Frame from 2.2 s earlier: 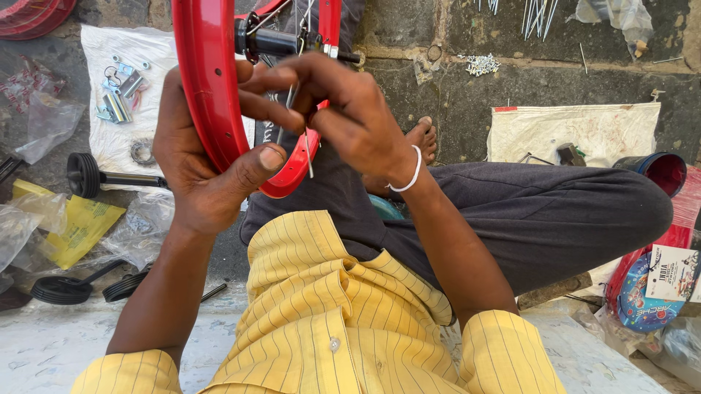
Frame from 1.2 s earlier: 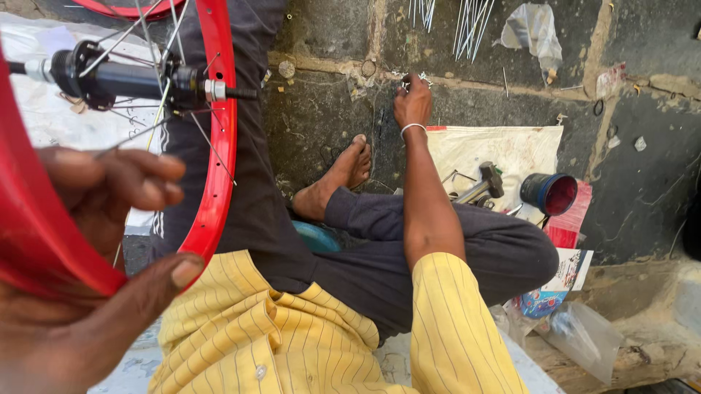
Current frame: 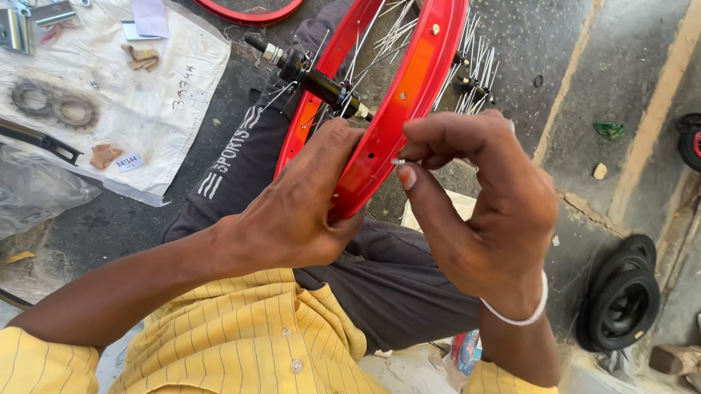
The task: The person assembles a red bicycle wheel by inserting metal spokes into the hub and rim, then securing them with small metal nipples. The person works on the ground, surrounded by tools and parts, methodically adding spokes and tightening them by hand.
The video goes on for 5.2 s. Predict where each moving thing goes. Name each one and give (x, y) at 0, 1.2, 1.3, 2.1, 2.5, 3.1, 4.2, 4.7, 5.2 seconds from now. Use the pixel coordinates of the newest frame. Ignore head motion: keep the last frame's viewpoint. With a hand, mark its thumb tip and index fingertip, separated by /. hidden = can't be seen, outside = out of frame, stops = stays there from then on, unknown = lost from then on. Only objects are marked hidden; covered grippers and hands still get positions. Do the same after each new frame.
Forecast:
red bicycle wheel with hub and spokes: (367, 98) (377, 123) (385, 129) (376, 132) (367, 131) (375, 138) (392, 133) (399, 126) (290, 64)
left hand: (361, 207)/(378, 139) (347, 164)/(332, 130) (335, 162)/(319, 129) (313, 136)/(290, 148) (305, 137)/(280, 153) (330, 148)/(323, 127) (359, 139)/(348, 101) (332, 187)/(314, 98) (249, 170)/(217, 136)
right hand: (408, 160)/(421, 121) (334, 154)/(317, 158) (345, 154)/(328, 159) (347, 147)/(321, 148) (346, 148)/(321, 148) (337, 153)/(314, 125) (357, 150)/(330, 129) (395, 147)/(375, 117) (466, 133)/(472, 131)

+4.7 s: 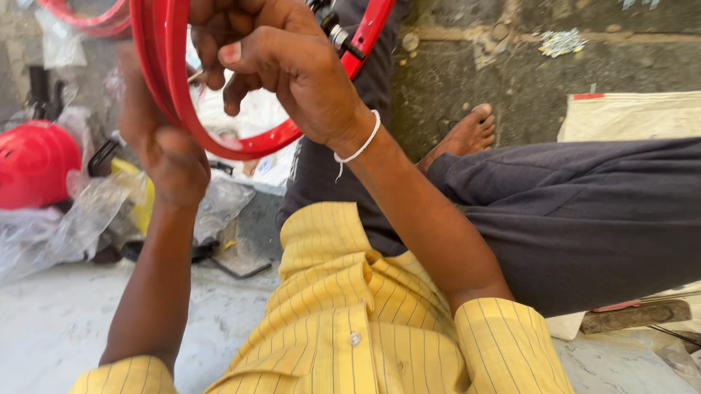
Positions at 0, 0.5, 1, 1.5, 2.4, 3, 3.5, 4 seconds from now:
red bicycle wheel with hub and spokes: (263, 22) (242, 28) outside outside (198, 14) (244, 70) (275, 109) (280, 86)
small metal spoke nipple: hidden hidden hidden outside outside (195, 91) (242, 93) (258, 2)
small metal spoke nipple: hidden hidden hidden hidden hidden hidden (220, 237) (228, 173)
left hand: (181, 130)/(167, 42) (237, 149)/(206, 127) (276, 131)/(221, 87) (274, 123)/(220, 52) (290, 114)/(258, 71) (163, 196)/(203, 158) (265, 225)/(262, 214) (229, 199)/(259, 193)
right hand: (233, 50)/(190, 24) outside (536, 34)/(549, 31) (523, 60)/(531, 59) (239, 86)/(180, 53) (371, 51)/(367, 30) (361, 74)/(360, 41) (364, 14)/outside

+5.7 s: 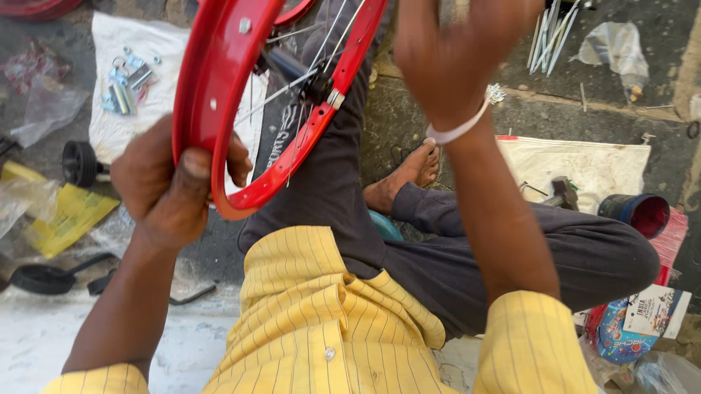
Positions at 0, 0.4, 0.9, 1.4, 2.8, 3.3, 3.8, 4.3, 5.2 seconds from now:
red bicycle wheel with hub and spokes: (274, 68) (266, 61) (263, 56) (265, 56) (272, 58) (272, 59) (275, 58) (291, 60) (283, 60)
left hand: (200, 164)/(233, 142) (165, 123)/(177, 120) (118, 119)/(167, 134) (122, 138)/(167, 146) (141, 154)/(163, 141) (121, 145)/(175, 152) (140, 147)/(164, 141) (176, 154)/(180, 111) (171, 143)/(162, 96)

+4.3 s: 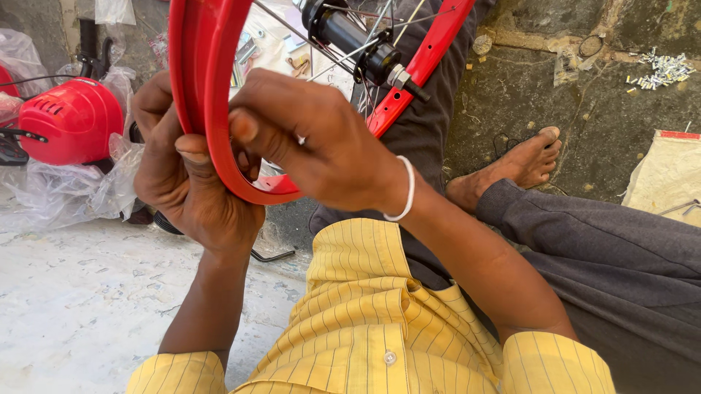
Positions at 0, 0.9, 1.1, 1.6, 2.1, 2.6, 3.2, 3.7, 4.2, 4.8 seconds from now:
red bicycle wheel with hub and spokes: (323, 38) (315, 39) (315, 38) (320, 45) (318, 46) (323, 43) (322, 46) (274, 41) (315, 65) (344, 82)
small metal spoke nipple: hidden hidden hidden hidden hidden hidden hidden hidden (235, 89) (267, 128)
left hand: (194, 155)/(206, 105) (191, 142)/(190, 90) (193, 143)/(179, 93) (205, 160)/(193, 100) (202, 163)/(191, 107) (201, 156)/(198, 104) (206, 153)/(196, 103) (177, 146)/(176, 96) (193, 171)/(230, 151) (218, 196)/(251, 174)
right hand: (235, 135)/(222, 122) (230, 149)/(227, 120) (245, 139)/(233, 118) (245, 149)/(242, 119) (246, 148)/(229, 120) (241, 149)/(235, 122) (245, 153)/(227, 115) (331, 144)/(337, 102) (421, 92)/(430, 70) (423, 88)/(425, 75)

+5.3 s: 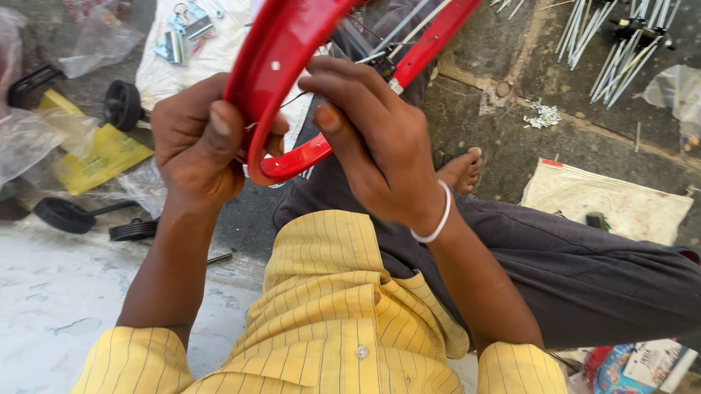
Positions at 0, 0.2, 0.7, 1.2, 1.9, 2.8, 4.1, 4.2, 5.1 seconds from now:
red bicycle wheel with hub and spokes: (340, 49) (361, 59) (371, 65) (371, 65) (379, 58) (384, 55) (397, 55) stops
left hand: (213, 112)/(263, 106) (244, 129)/(249, 89) (243, 133)/(243, 130) (230, 133)/(230, 125) (230, 121)/(230, 107) (229, 115)/(230, 107) (244, 116)/(255, 109) (247, 115)/(255, 110) (256, 124)/(261, 110)
right hand: (340, 107)/(333, 93) (299, 109)/(298, 99) (303, 120)/(318, 120) (304, 118)/(321, 116) (308, 113)/(323, 110) (312, 108)/(326, 105) (324, 105)/(336, 108) (325, 108)/(336, 110) (321, 111)/(333, 113)

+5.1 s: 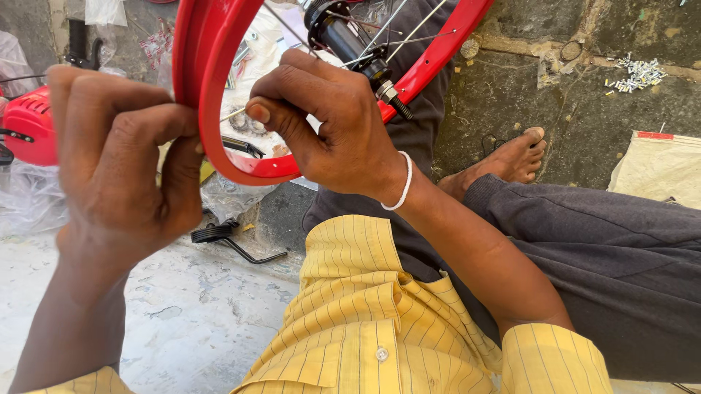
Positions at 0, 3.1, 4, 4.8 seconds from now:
red bicycle wheel with hub and spokes: (323, 35) (351, 15) (373, 12) (353, 14)
left hand: (197, 127)/(184, 112) (388, 100)/(342, 52) (385, 162)/(344, 82) (366, 165)/(332, 49)
right hand: (252, 105)/(270, 106) outside (409, 76)/(418, 59) (384, 80)/(384, 54)

